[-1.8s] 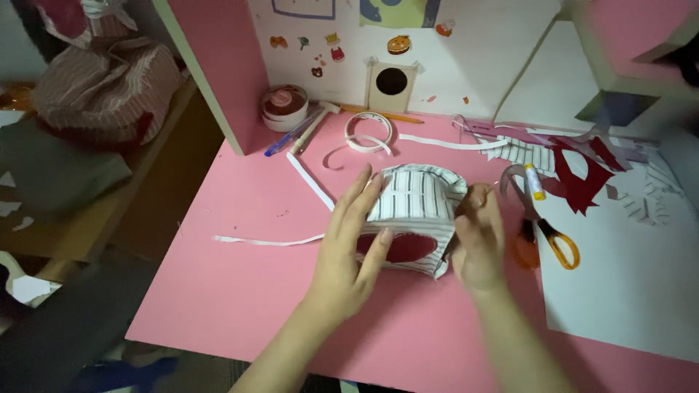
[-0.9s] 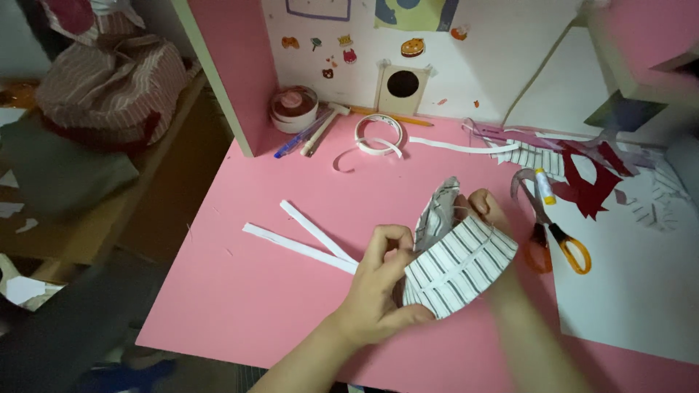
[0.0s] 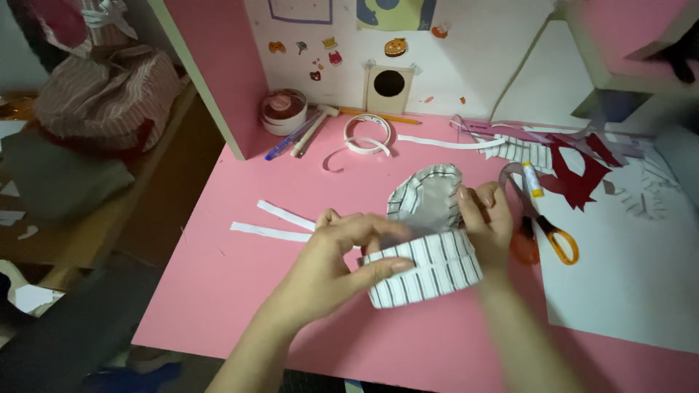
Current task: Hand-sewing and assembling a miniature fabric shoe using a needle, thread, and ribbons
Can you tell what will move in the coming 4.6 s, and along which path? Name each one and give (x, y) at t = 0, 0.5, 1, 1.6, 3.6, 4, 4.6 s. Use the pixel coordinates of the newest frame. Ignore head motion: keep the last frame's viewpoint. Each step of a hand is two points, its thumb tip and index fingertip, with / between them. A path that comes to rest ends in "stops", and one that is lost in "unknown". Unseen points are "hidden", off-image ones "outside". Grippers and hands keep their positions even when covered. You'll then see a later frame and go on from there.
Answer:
striped fabric shoe with red heart and ribbons: (424, 240) (432, 236) (428, 241) (388, 244) (367, 291) (334, 269) (314, 278)
sewing needle with pale thread: hidden hidden hidden (459, 239) hidden (489, 240) (421, 356)
left hand: (407, 264)/(405, 243) (343, 246)/(338, 210) (341, 287)/(355, 245) (341, 294)/(331, 250) (358, 236)/(365, 231) (309, 235)/(312, 213) (362, 261)/(376, 269)
right hand: (464, 193)/(486, 209) (488, 190)/(502, 208) (491, 193)/(481, 178) (499, 198)/(486, 199) unknown

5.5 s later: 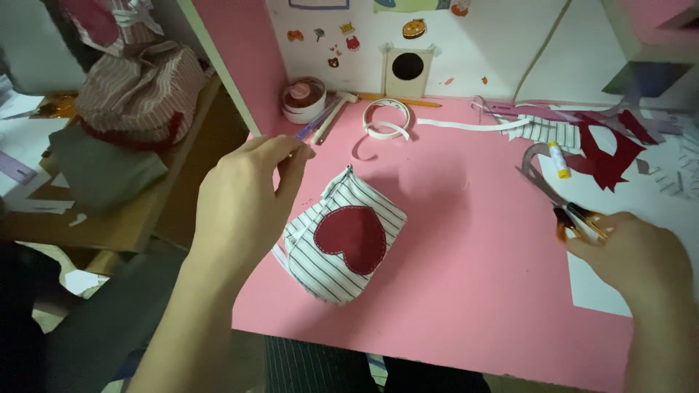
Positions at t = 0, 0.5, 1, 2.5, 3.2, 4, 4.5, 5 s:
striped fabric shoe with red heart and ribbons: (345, 238) (345, 238) (345, 238) (364, 249) (371, 255) stops
orange-handled scissors: (566, 207) (444, 275) (419, 199) (471, 177) stops
sewing needle with pale thread: (315, 155) (356, 140) (398, 135) (329, 165) stops
left hand: (303, 154)/(307, 161) (343, 132)/(337, 151) (389, 129)/(387, 137) (383, 188)/(390, 176) (400, 183)/(401, 175) (398, 187)/(398, 179) (398, 174)/(400, 172) (400, 195)/(403, 187)
right hand: (562, 230)/(587, 256) (472, 268)/(440, 325) (436, 200)/(424, 240) (393, 186)/(399, 180) (415, 175)/(412, 171) (403, 180)/(407, 178) (412, 173)/(411, 172) (410, 171)/(408, 171)

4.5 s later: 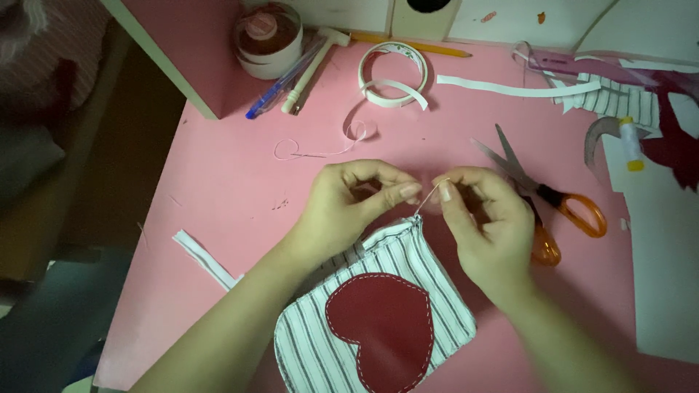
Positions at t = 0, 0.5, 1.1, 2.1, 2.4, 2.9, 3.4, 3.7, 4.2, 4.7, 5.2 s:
left hand: (423, 188)/(426, 183) (422, 218)/(428, 205) (420, 201)/(424, 188) (428, 206)/(428, 195) (426, 201)/(429, 193) (422, 198)/(426, 189) (426, 211)/(428, 188) (415, 191)/(417, 184) (417, 191)/(420, 184) (406, 184)/(404, 186) (410, 190)/(416, 203)
right hand: (445, 184)/(442, 181) (442, 184)/(438, 180) (431, 200)/(436, 188) (435, 195)/(439, 188) (441, 189)/(444, 185) (446, 179)/(447, 176) (436, 200)/(438, 194) (442, 195)/(441, 163) (422, 205)/(441, 165) (425, 200)/(447, 161) (417, 211)/(461, 174)

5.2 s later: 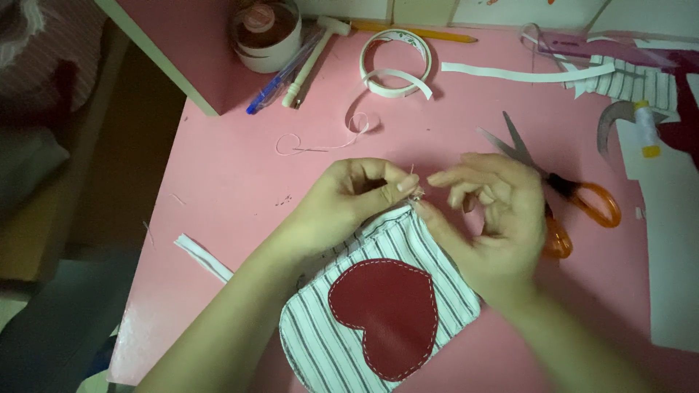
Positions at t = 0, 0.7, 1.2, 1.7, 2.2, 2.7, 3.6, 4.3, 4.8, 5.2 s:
left hand: (413, 184)/(419, 197) (391, 178)/(381, 192) (420, 197)/(423, 196) (428, 212)/(428, 202) (419, 188)/(419, 178) (406, 177)/(411, 180) (414, 183)/(410, 198) (401, 182)/(392, 192) (426, 206)/(425, 199) (424, 205)/(424, 199)
right hand: (421, 205)/(466, 166) (454, 180)/(481, 158) (467, 167)/(491, 147) (435, 202)/(485, 163) (417, 202)/(442, 142) (419, 199)/(462, 148) (422, 199)/(471, 162) (459, 176)/(494, 154) (459, 174)/(496, 154) (451, 179)/(497, 152)

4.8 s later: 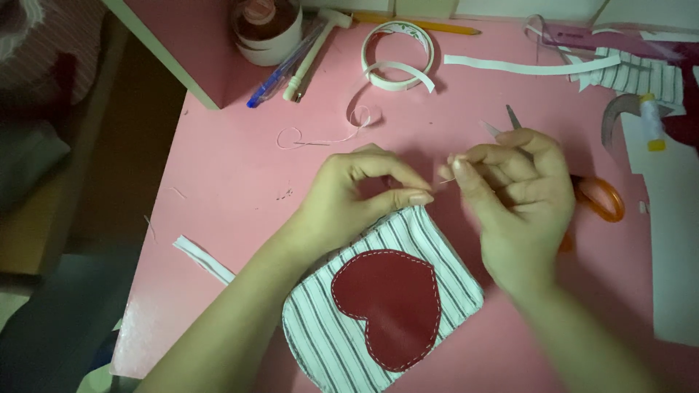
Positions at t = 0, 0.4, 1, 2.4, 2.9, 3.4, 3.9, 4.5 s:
striped fabric shoe with red heart and ribbons: (382, 298) (382, 298) (368, 300) (376, 286) (372, 278) (377, 305) (380, 302) (376, 256)
orange-handled scissors: (550, 175) (550, 175) (564, 200) (516, 193) (525, 230) (499, 186) (628, 164) (467, 205)
left hand: (428, 200)/(426, 193) (426, 200)/(426, 194) (398, 164)/(399, 157) (251, 80)/(255, 129) (371, 223)/(380, 171) (406, 237)/(417, 209) (412, 240)/(429, 194) (399, 174)/(411, 147)
right hand: (461, 168)/(499, 148) (453, 173)/(499, 146) (566, 234)/(587, 256) (488, 227)/(538, 260) (501, 263)/(530, 287) (442, 222)/(451, 199) (527, 161)/(542, 176) (447, 236)/(505, 242)

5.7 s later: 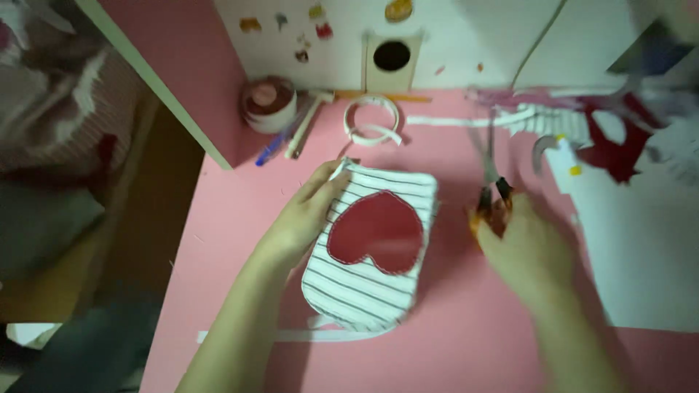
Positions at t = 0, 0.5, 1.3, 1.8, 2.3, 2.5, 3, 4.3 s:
striped fabric shoe with red heart and ribbons: (369, 245) (380, 234) (343, 194) (347, 196) (355, 200) (365, 178) (405, 193) (433, 252)
orange-handled scissors: (491, 188) (498, 182) (495, 182) (502, 182) (518, 198) (529, 186) stops
left hand: (347, 176)/(357, 171) (346, 187)/(333, 171) (298, 159)/(312, 154) (301, 161)/(316, 154) (269, 157)/(292, 156) (279, 151)/(294, 174) (317, 145)/(326, 167) (357, 212)/(361, 216)
right hand: (473, 208)/(493, 220) (480, 205)/(532, 192) (528, 189)/(532, 187) (542, 193)/(543, 188) (508, 208)/(527, 201) (467, 228)/(466, 195) (437, 232)/(454, 188) (510, 385)/(548, 281)

